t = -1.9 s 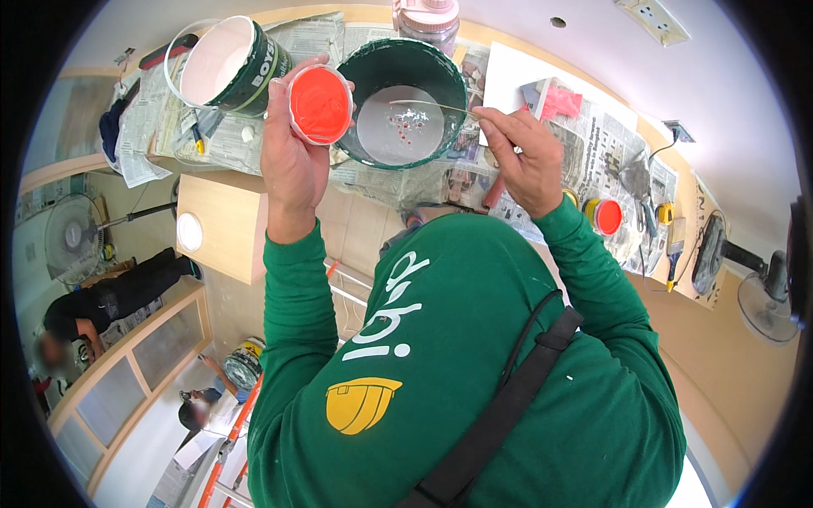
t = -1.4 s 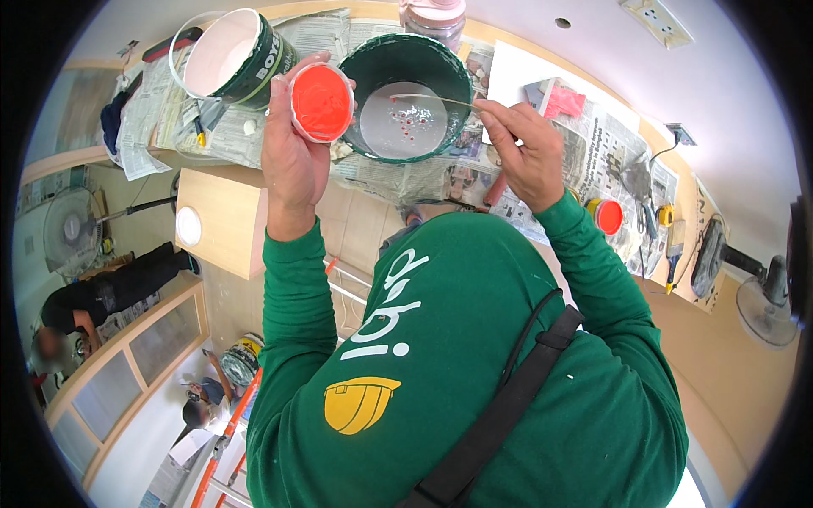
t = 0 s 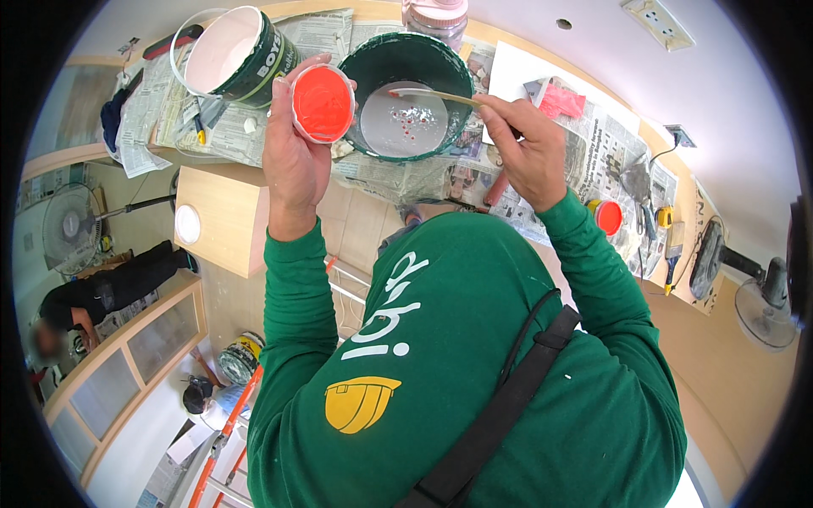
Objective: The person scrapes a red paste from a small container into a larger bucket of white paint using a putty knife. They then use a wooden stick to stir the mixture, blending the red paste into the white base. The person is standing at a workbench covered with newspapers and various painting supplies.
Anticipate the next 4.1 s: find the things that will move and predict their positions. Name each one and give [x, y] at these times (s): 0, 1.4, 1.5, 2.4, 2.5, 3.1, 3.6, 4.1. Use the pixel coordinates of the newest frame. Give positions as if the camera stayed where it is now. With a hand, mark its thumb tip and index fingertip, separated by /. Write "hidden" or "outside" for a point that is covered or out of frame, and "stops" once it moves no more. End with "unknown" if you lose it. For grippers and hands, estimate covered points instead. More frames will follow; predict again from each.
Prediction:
small can of red paste: [323, 103] [336, 111] [335, 111] [341, 98] [333, 99] [320, 104] stops
wooden stir stick: [438, 95] [429, 91] [426, 97] [386, 106] [386, 101] [437, 95] stops
left hand: [268, 84]/[321, 59] [289, 82]/[349, 67] [287, 83]/[345, 64] [287, 77]/[341, 53] [280, 80]/[332, 55] [267, 89]/[316, 62] stops
right hand: [486, 116]/[480, 99] [465, 80]/[462, 80] [460, 87]/[457, 86] [428, 94]/[419, 110] [436, 91]/[425, 106] [484, 124]/[479, 103] [482, 120]/[474, 101] [485, 115]/[481, 97]

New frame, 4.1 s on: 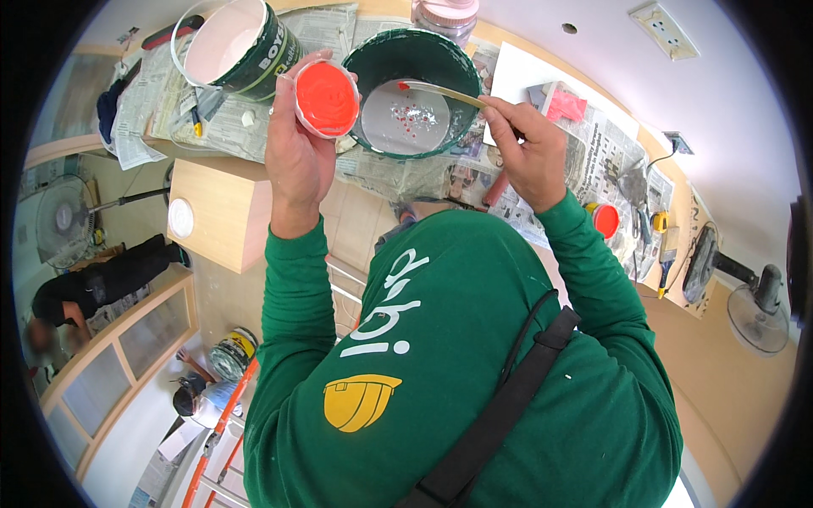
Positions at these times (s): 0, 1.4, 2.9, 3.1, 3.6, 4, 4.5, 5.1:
small can of red paste: [327, 99] [355, 96] [360, 109] [357, 105] [322, 99] [325, 98] stops
wooden stir stick: [445, 91] [414, 113] [414, 92] [409, 97] [448, 93] [444, 94] stops
left hand: [273, 82]/[324, 56] [302, 69]/[356, 50] [307, 71]/[370, 62] [300, 67]/[363, 56] [265, 76]/[324, 56] [268, 76]/[325, 56] [269, 77]/[325, 56] [275, 78]/[330, 57]
right hand: [490, 115]/[486, 98] [459, 109]/[446, 120] [457, 87]/[442, 94] [454, 90]/[437, 99] [492, 123]/[488, 103] [492, 121]/[485, 101] [490, 122]/[484, 101] [492, 106]/[475, 114]

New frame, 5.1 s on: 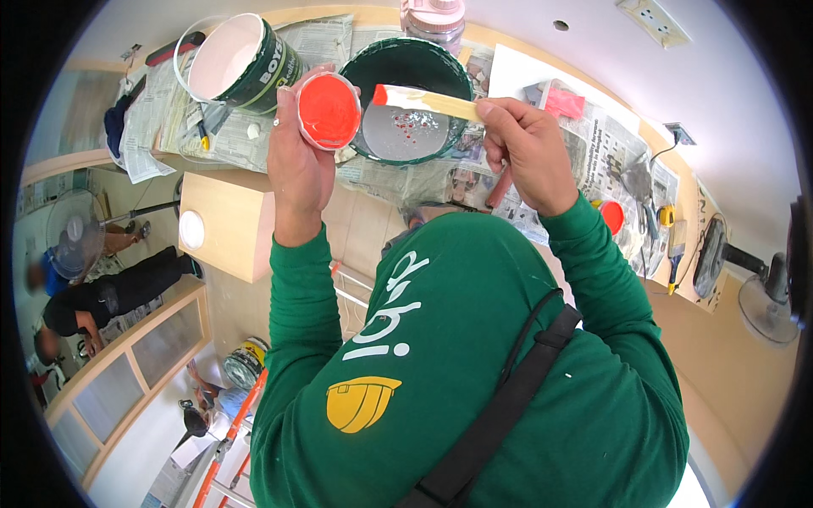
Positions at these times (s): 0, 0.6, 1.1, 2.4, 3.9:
small can of red paste: [328, 110] [350, 118] [364, 126] [325, 119] [494, 176]
wooden stir stick: [434, 103] [424, 108] [420, 107] [438, 105] [637, 124]
left hand: [274, 92]/[326, 69] [291, 92]/[354, 75] [316, 87]/[379, 89] [270, 93]/[330, 77] [482, 116]/[537, 149]
right hand: [484, 107]/[469, 116] [467, 107]/[455, 123] [464, 102]/[453, 107] [481, 128]/[475, 110] [649, 152]/[636, 151]

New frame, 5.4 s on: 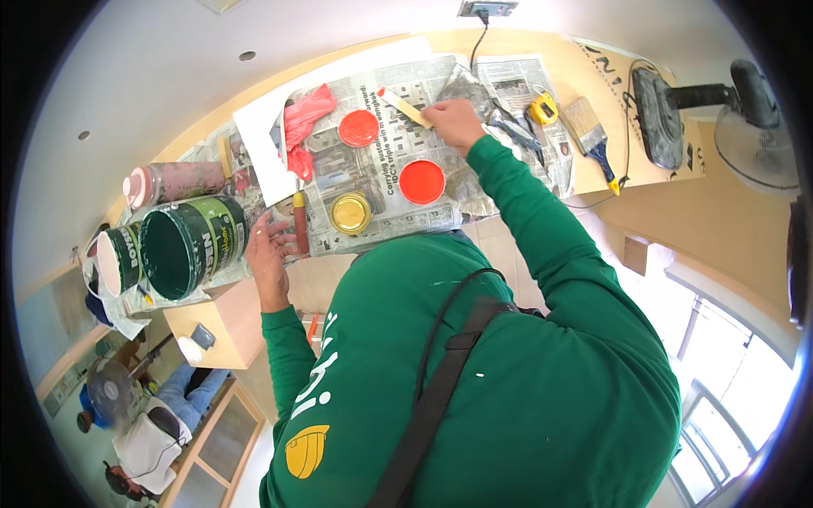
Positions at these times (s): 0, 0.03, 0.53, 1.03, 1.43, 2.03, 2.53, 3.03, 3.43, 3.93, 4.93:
small yellow can with gold lid: [351, 213] [351, 213] [351, 213] [346, 213] [355, 210] [358, 206] [355, 211] [291, 406] [263, 355] [324, 222] [332, 225]
wide metal putty knife: [480, 105] [480, 105] [480, 105] [480, 105] [476, 107] [550, 106] [424, 231] [479, 200] [420, 193] [402, 236] [386, 257]
left hand: [261, 222]/[271, 211] [259, 223]/[269, 212] [315, 228]/[305, 206] [365, 221]/[350, 182] [373, 216]/[350, 179] [372, 215]/[342, 178] [368, 212]/[351, 175] [134, 339]/[126, 296] [284, 326]/[260, 295] [346, 220]/[333, 186] [348, 227]/[344, 190]
right hand: [423, 111]/[425, 120] [421, 113]/[424, 121] [504, 180]/[504, 183] [442, 307]/[453, 299] [490, 131]/[508, 116] [529, 130]/[519, 133] [412, 244]/[407, 244] [469, 207]/[461, 212] [405, 203]/[405, 203] [394, 241]/[393, 242] [382, 257]/[373, 267]

